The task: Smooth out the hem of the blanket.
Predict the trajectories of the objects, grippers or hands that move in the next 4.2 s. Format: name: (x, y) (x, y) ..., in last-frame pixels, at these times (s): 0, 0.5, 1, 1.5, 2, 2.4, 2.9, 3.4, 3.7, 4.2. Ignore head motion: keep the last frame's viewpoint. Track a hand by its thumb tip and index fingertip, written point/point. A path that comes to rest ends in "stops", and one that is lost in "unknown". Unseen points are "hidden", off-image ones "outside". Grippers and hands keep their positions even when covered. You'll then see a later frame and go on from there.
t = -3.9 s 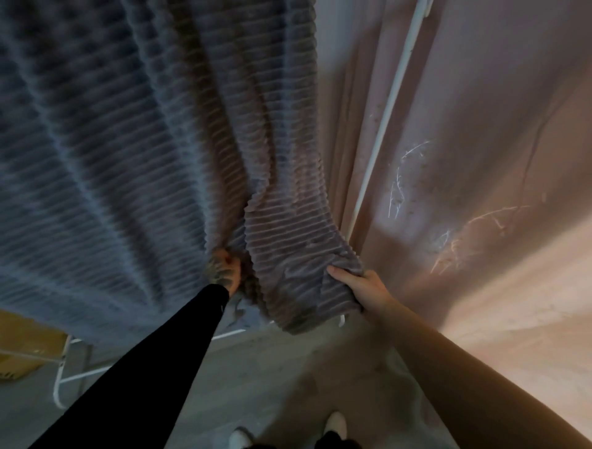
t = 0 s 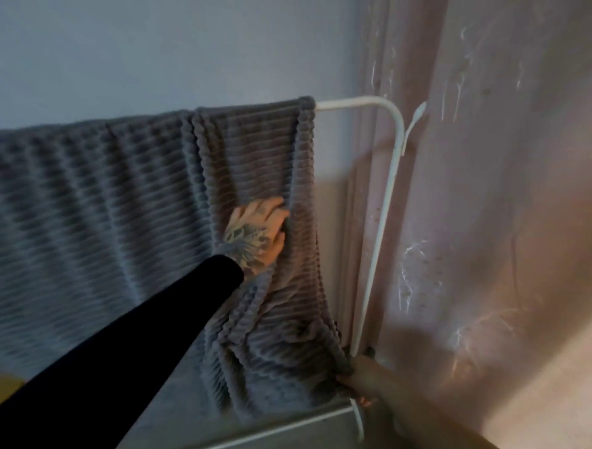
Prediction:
gray ribbed blanket: (157, 250) (142, 246) (123, 233) (93, 233) (112, 245) (106, 249) (60, 264) outside outside outside
left hand: (283, 237)/(286, 212) (206, 113)/(204, 111) (187, 107)/(175, 121) (87, 106)/(74, 133) (89, 127)/(74, 140) (42, 138)/(33, 143) outside outside outside outside
right hand: (335, 375)/(341, 381) (310, 242)/(307, 242) (243, 106)/(256, 114) (237, 92)/(265, 117) (252, 97)/(272, 121) (269, 97)/(289, 117) (115, 112)/(137, 112) outside outside outside

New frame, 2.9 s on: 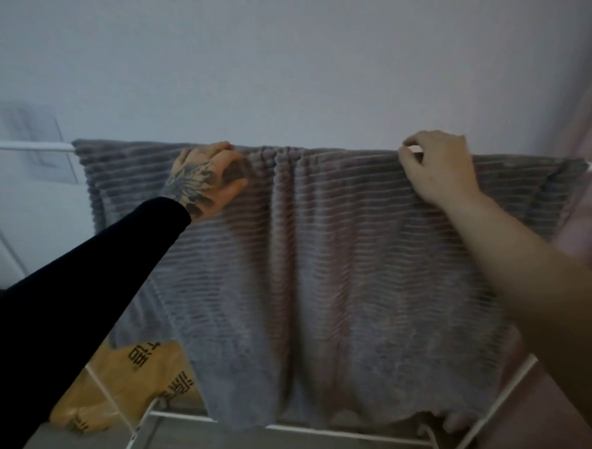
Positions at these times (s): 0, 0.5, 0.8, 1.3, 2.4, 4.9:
gray ribbed blanket: (310, 273) (232, 260) (210, 260) (187, 260) (221, 251) (301, 250)
left hand: (245, 183)/(238, 158) (129, 208)/(126, 221) (134, 200)/(137, 210) (86, 124)/(84, 137) (111, 258)/(117, 262) (313, 149)/(278, 164)
right hand: (404, 147)/(408, 148) (201, 169)/(217, 182) (190, 169)/(202, 182) (210, 157)/(236, 145) (214, 142)/(271, 154) (582, 156)/(580, 172)

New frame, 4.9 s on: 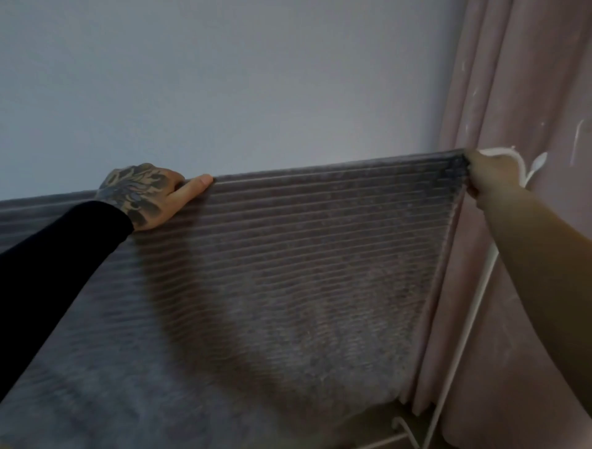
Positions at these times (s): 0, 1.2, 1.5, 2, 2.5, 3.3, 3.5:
gray ribbed blanket: (222, 301) (188, 312) (106, 329) (9, 343) (43, 322) (39, 352) (20, 366)
left hand: (209, 180)/(174, 202) (78, 202)/(42, 216) outside outside outside outside outside
right hand: (466, 149)/(468, 163) (287, 155)/(311, 171) (90, 186)/(135, 199) outside outside outside outside

